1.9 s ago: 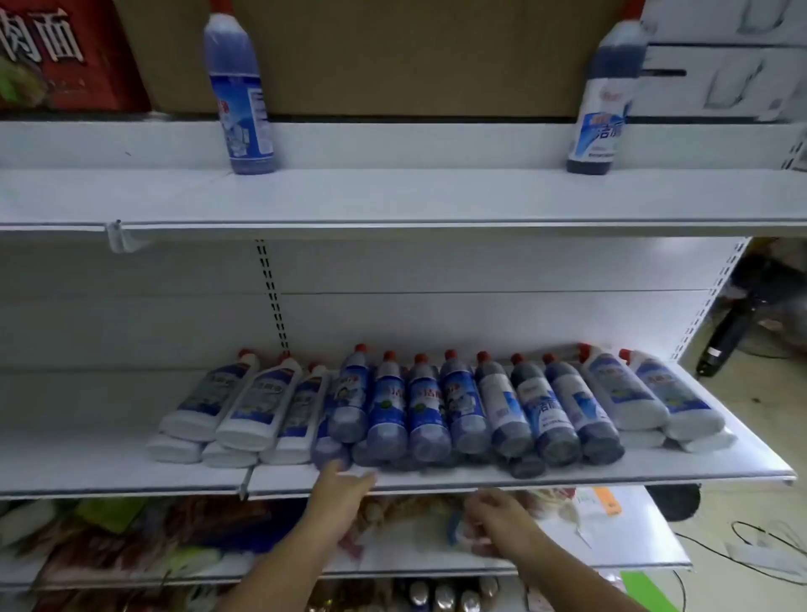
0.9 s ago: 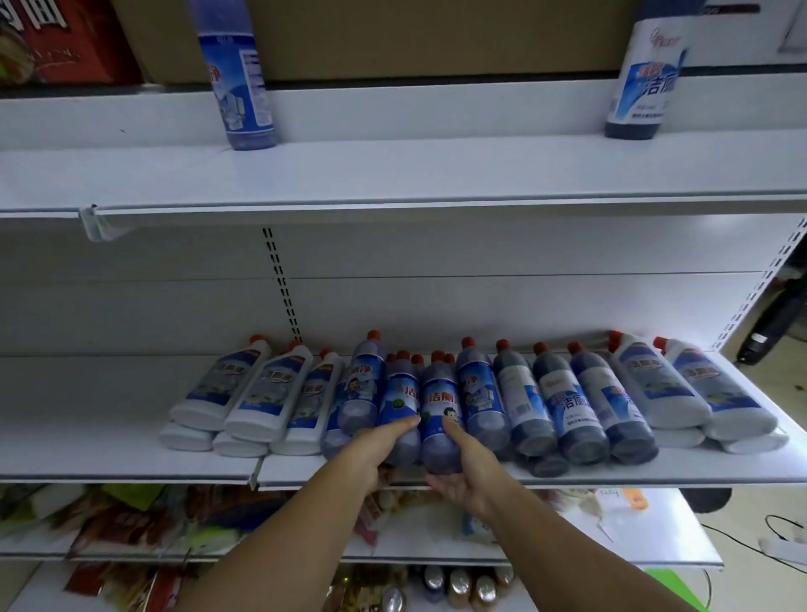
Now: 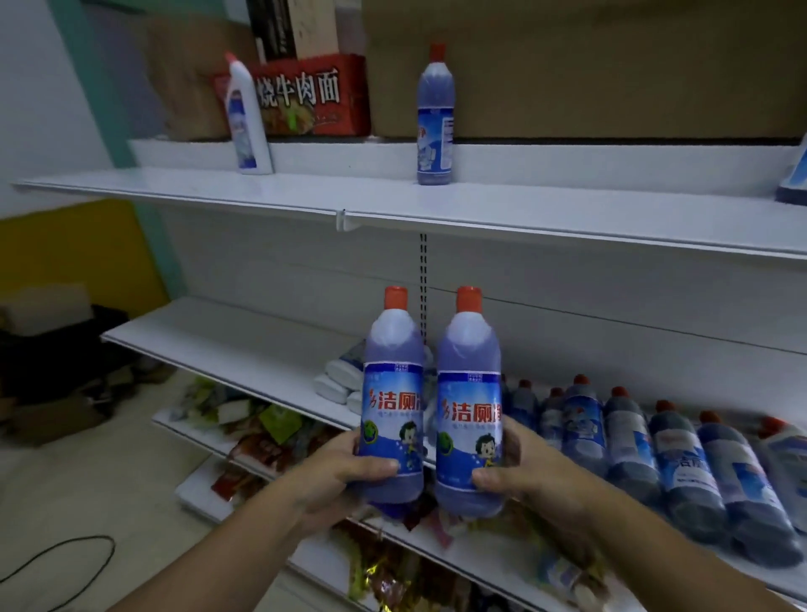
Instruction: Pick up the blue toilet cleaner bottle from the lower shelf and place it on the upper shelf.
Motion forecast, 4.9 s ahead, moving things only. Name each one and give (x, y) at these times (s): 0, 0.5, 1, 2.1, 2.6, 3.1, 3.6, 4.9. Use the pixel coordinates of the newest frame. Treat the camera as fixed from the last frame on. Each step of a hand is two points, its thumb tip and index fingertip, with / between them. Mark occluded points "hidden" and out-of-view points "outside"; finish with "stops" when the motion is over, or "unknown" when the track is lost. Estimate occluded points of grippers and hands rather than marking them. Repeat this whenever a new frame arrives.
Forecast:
blue toilet cleaner bottle: (393, 397) (231, 242) (290, 92) (405, 128) stops
blue toilet cleaner bottle: (469, 404) (341, 235) (430, 83) (473, 123) stops
blue toilet cleaner bottle: (467, 386) (467, 386) (467, 386) (467, 386) (467, 386) (467, 386) (467, 386) (478, 373)
blue toilet cleaner bottle: (584, 427) (584, 427) (584, 427) (584, 427) (584, 427) (584, 427) (584, 427) (561, 411)
left hand: (409, 490)/(416, 443) (211, 344)/(285, 298) (295, 159)/(324, 126) (402, 174)/(405, 150) (402, 174)/(397, 159) (389, 150)/(384, 136) (391, 301)/(396, 310) (493, 381)/(487, 388)
right hand: (465, 482)/(453, 425) (319, 323)/(345, 271) (408, 157)/(423, 118) (450, 168)/(474, 134) (457, 174)/(478, 144) (461, 181)/(490, 151) (468, 291)/(486, 258) (550, 400)/(573, 423)

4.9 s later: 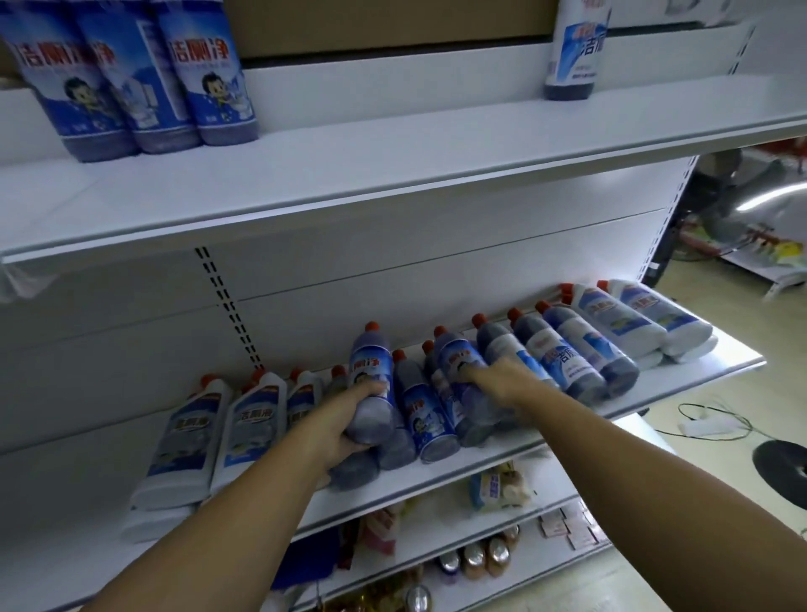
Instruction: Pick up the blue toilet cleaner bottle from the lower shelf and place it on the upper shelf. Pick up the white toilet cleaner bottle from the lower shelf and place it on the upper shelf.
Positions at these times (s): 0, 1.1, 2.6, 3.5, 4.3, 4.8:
blue toilet cleaner bottle: (371, 385) (32, 386) (37, 55) (47, 64) stops
blue toilet cleaner bottle: (463, 372) (461, 358) (98, 27) (119, 65) stops
right hand: (453, 370)/(475, 376) outside/(490, 305) (120, 128)/(125, 73) (120, 96)/(136, 77) (288, 486)/(301, 471) (233, 437)/(271, 441)

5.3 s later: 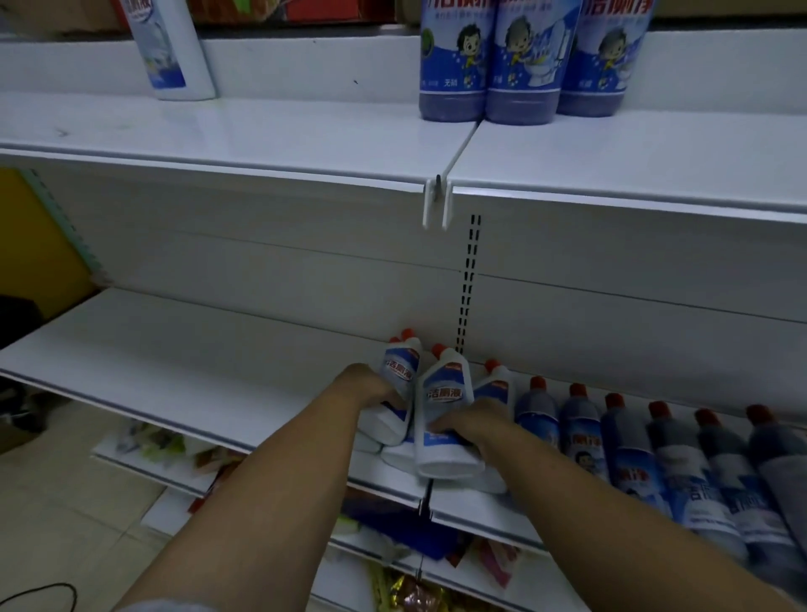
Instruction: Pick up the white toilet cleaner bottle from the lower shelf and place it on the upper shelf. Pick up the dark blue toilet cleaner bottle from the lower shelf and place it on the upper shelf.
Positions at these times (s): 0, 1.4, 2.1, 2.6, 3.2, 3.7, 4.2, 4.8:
white angled-neck toilet cleaner bottle: (395, 389) outside outside (120, 13) (138, 10) (147, 16) outside hidden
white angled-neck toilet cleaner bottle: (445, 414) outside outside outside outside outside outside hidden
left hand: (409, 405)/(381, 391) outside outside (90, 44)/(109, 21) (117, 75)/(108, 37) (104, 55)/(90, 17) outside outside
right hand: (423, 427)/(449, 419) outside outside (159, 29)/(180, 2) (204, 31)/(214, 6) (205, 39)/(238, 24) outside/(80, 329) outside

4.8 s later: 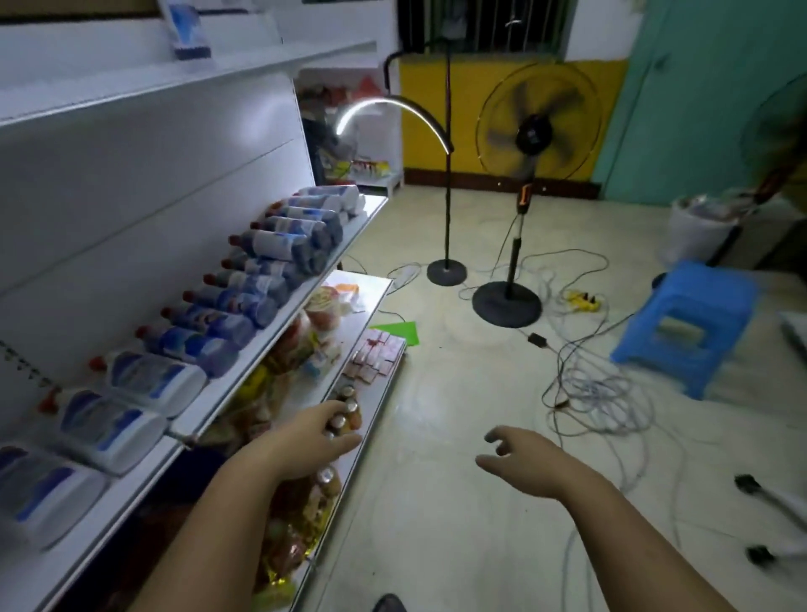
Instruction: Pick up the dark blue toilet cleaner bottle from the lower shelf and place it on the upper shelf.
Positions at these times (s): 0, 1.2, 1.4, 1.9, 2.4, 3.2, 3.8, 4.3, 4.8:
dark blue bottle with white label: (293, 231) (293, 231) (293, 231) (293, 231) (293, 231) (295, 232) (332, 186) (353, 128) outside
dark blue bottle with white label: (306, 218) (306, 218) (306, 218) (306, 218) (307, 220) (324, 186) (348, 164) (363, 123) outside
left hand: (364, 433)/(358, 405) (383, 257)/(367, 257) (368, 234)/(356, 236) (310, 206)/(306, 203) (303, 221)/(298, 227) (314, 214)/(274, 221) (359, 172)/(333, 173) (407, 103)/(358, 119) outside
right hand: (475, 457)/(483, 439) (445, 252)/(447, 254) (432, 243)/(435, 245) (352, 215)/(351, 218) (317, 213)/(324, 223) (338, 174)/(332, 182) (378, 143)/(347, 161) (407, 103)/(362, 107) outside

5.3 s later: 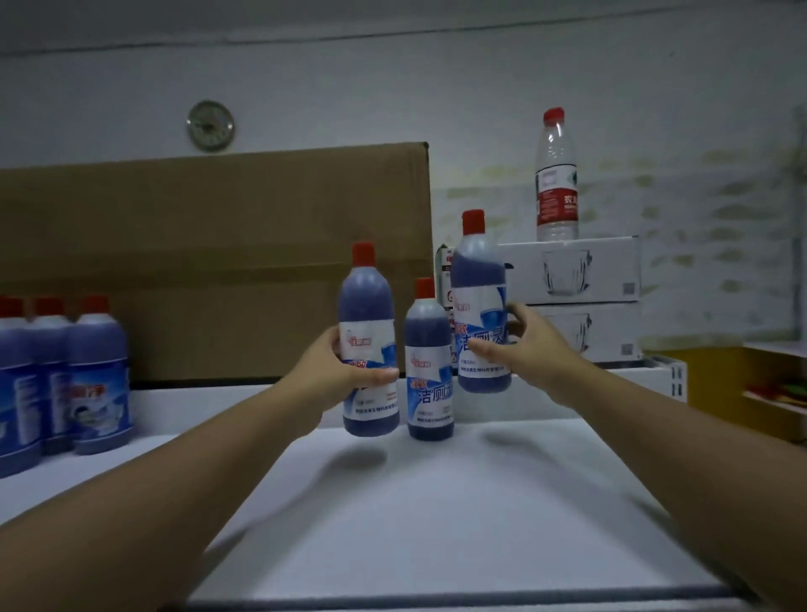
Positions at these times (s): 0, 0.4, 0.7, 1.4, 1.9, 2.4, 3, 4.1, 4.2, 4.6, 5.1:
dark blue bottle with white label: (368, 343) (381, 366) (380, 365) (382, 394) stops
dark blue bottle with white label: (479, 305) (481, 360) (481, 362) (479, 385) stops
left hand: (399, 376)/(374, 339) (401, 396)/(382, 360) (392, 427)/(368, 381) (390, 405)/(384, 373) outside outside outside outside outside outside unknown
right hand: (466, 343)/(483, 309) (468, 393)/(479, 359) (472, 406)/(482, 363) (461, 367)/(471, 322) outside outside outside outside outside outside unknown

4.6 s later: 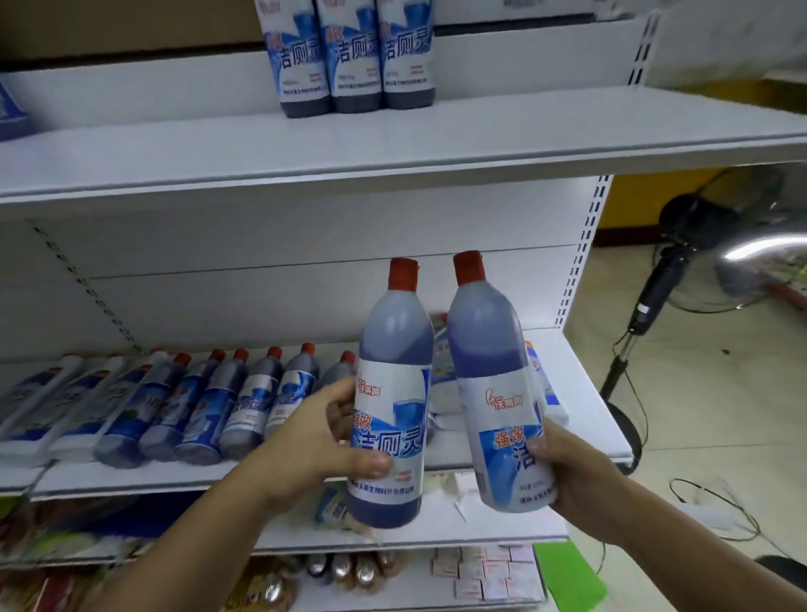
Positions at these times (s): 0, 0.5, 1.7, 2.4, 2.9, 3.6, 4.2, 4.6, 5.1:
dark blue bottle with white label: (391, 397) (273, 102) (281, 17) (267, 1) (286, 87) stops
dark blue bottle with white label: (501, 389) (541, 146) (346, 6) outside (350, 82) stops
dark blue bottle with white label: (293, 391) (293, 391) (293, 391) (293, 391) (293, 391) (289, 391) (301, 394) (269, 377) (279, 422)
dark blue bottle with white label: (338, 376) (338, 376) (338, 376) (338, 376) (338, 376) (329, 391) (346, 398) (337, 400) (371, 422)
left hand: (398, 484)/(393, 396) (307, 306)/(316, 158) (297, 78)/(277, 26) (274, 81)/(260, 34) (240, 343)/(243, 338) (291, 429)/(298, 398) (323, 398)/(311, 407) (281, 399)/(289, 391) (290, 478)/(307, 439)
right hand: (542, 487)/(480, 425) (611, 335)/(504, 242) (334, 69)/(347, 29) (338, 34)/(354, 5) (313, 288)/(310, 305) (313, 428)/(332, 398) (323, 428)/(359, 412) (317, 415)/(345, 421) (367, 447)/(364, 441)

